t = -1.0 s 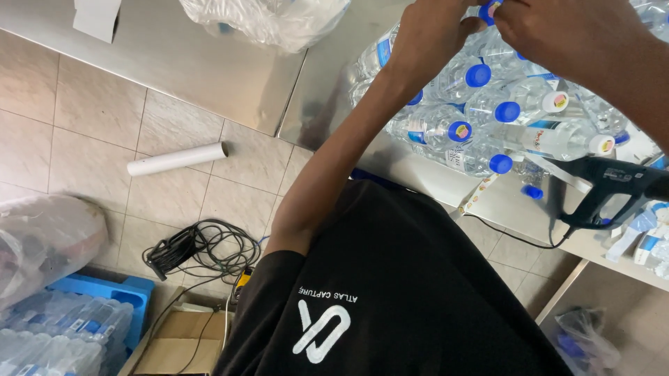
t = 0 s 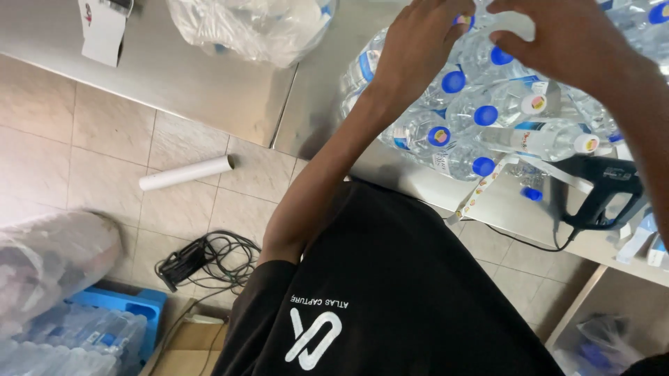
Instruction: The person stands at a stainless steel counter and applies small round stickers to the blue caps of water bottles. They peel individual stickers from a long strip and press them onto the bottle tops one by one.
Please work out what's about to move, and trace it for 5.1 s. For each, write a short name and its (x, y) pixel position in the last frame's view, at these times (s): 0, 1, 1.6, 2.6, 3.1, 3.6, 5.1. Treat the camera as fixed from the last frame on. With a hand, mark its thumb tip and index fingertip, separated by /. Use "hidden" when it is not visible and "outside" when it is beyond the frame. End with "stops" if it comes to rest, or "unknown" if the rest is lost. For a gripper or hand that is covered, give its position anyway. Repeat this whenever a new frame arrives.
long white sticker strip: (491, 175) (491, 175) (491, 175) (491, 175) (491, 175) (491, 175) (512, 168)
small round pink and yellow sticker: (463, 20) (466, 11) (480, 4) (461, 4) outside (561, 108) hidden
left hand: (461, 27)/(464, 17) (448, 17)/(469, 12) (487, 6)/(476, 3) (455, 4)/(459, 4) outside (568, 103)/(566, 108) (505, 196)/(509, 194)
right hand: (497, 38)/(494, 7) (445, 31)/(466, 15) (444, 30)/(466, 12) (440, 30)/(466, 15) (441, 28)/(464, 17) (629, 121)/(608, 101) (491, 195)/(481, 190)

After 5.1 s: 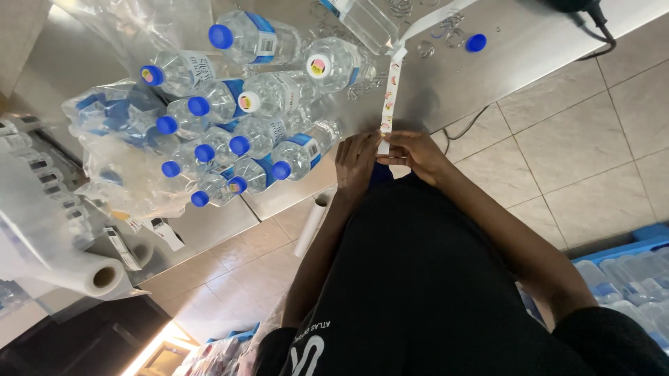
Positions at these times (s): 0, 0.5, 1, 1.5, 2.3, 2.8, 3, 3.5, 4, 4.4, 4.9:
left hand: (378, 137)/(380, 133) (371, 136)/(372, 132) (372, 135)/(374, 130) (373, 139)/(373, 133) (369, 144)/(368, 128) (370, 138)/(365, 133) (367, 140)/(364, 134) (358, 145)/(358, 134) (360, 144)/(361, 136) (363, 146)/(363, 138) (361, 149)/(362, 142)
right hand: (385, 136)/(379, 137) (380, 129)/(373, 137) (375, 128)/(389, 147) (373, 130)/(378, 143) (373, 135)/(368, 130) (371, 136)/(373, 129) (369, 135)/(372, 132) (362, 143)/(368, 133) (365, 148)/(369, 143) (369, 153)/(373, 147) (378, 158)/(382, 157)

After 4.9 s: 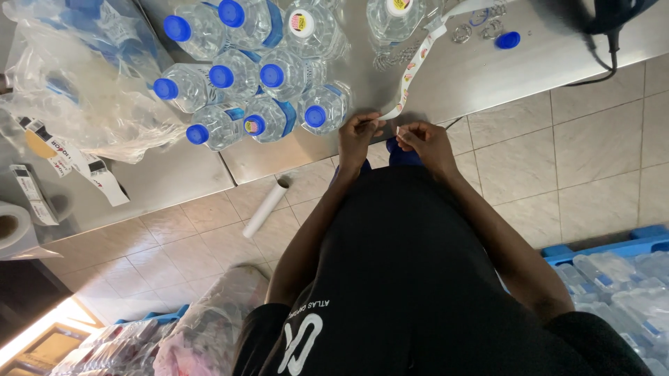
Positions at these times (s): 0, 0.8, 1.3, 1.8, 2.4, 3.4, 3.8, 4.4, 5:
long white sticker strip: (417, 61) (417, 48) (422, 47) (428, 47) (400, 95) (421, 80) (416, 81) (417, 81) (422, 83)
right hand: (398, 131)/(399, 131) (382, 117)/(386, 115) (378, 117)/(379, 112) (385, 118)/(385, 114) (390, 112)/(380, 102) (402, 135)/(404, 135) (402, 126)/(404, 120) (390, 116)/(387, 109) (399, 111)/(396, 105)

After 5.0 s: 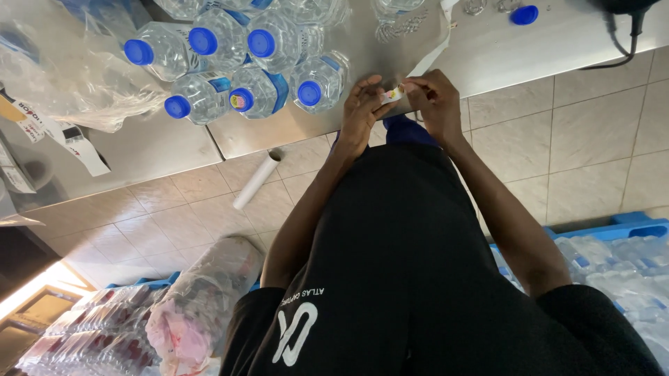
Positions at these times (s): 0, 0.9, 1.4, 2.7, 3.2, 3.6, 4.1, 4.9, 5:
long white sticker strip: (434, 54) (436, 37) (442, 36) (425, 56) (440, 37) (444, 54) stops
left hand: (381, 95)/(379, 77) (374, 100)/(370, 86) (379, 97)/(374, 85) (380, 101)/(374, 88) (387, 84)/(399, 85) (429, 88)/(433, 81) (440, 86)/(437, 79) stops
right hand: (407, 85)/(404, 78) (396, 92)/(390, 92) (386, 98)/(387, 93) (431, 81)/(426, 61) (417, 81)/(419, 80) (432, 80)/(432, 76) (451, 92)/(457, 79) (446, 91)/(443, 88) (447, 88)/(446, 86)

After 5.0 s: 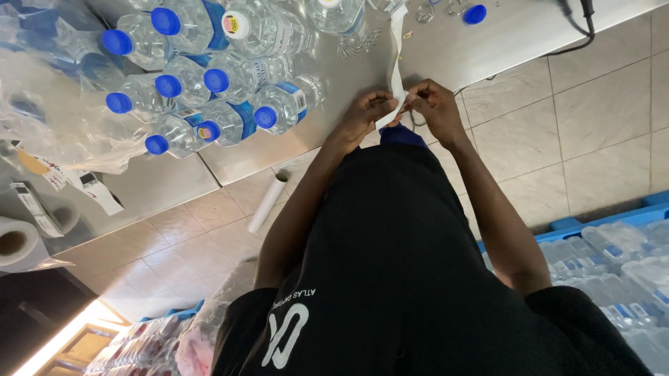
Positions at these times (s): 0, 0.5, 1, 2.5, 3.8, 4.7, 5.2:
long white sticker strip: (396, 65) (401, 59) (398, 59) (393, 50) (397, 56) (399, 52) (399, 45)
left hand: (400, 99)/(400, 92) (397, 101)/(399, 90) (388, 91)/(394, 90) (380, 93)/(383, 94) (393, 93)/(392, 89) (387, 81)/(403, 84) (386, 85)/(388, 94)
right hand: (405, 97)/(405, 95) (405, 95)/(403, 94) (409, 99)/(399, 101) (395, 81)/(391, 76) (408, 87)/(396, 83) (400, 83)/(399, 82) (406, 77)/(403, 66)

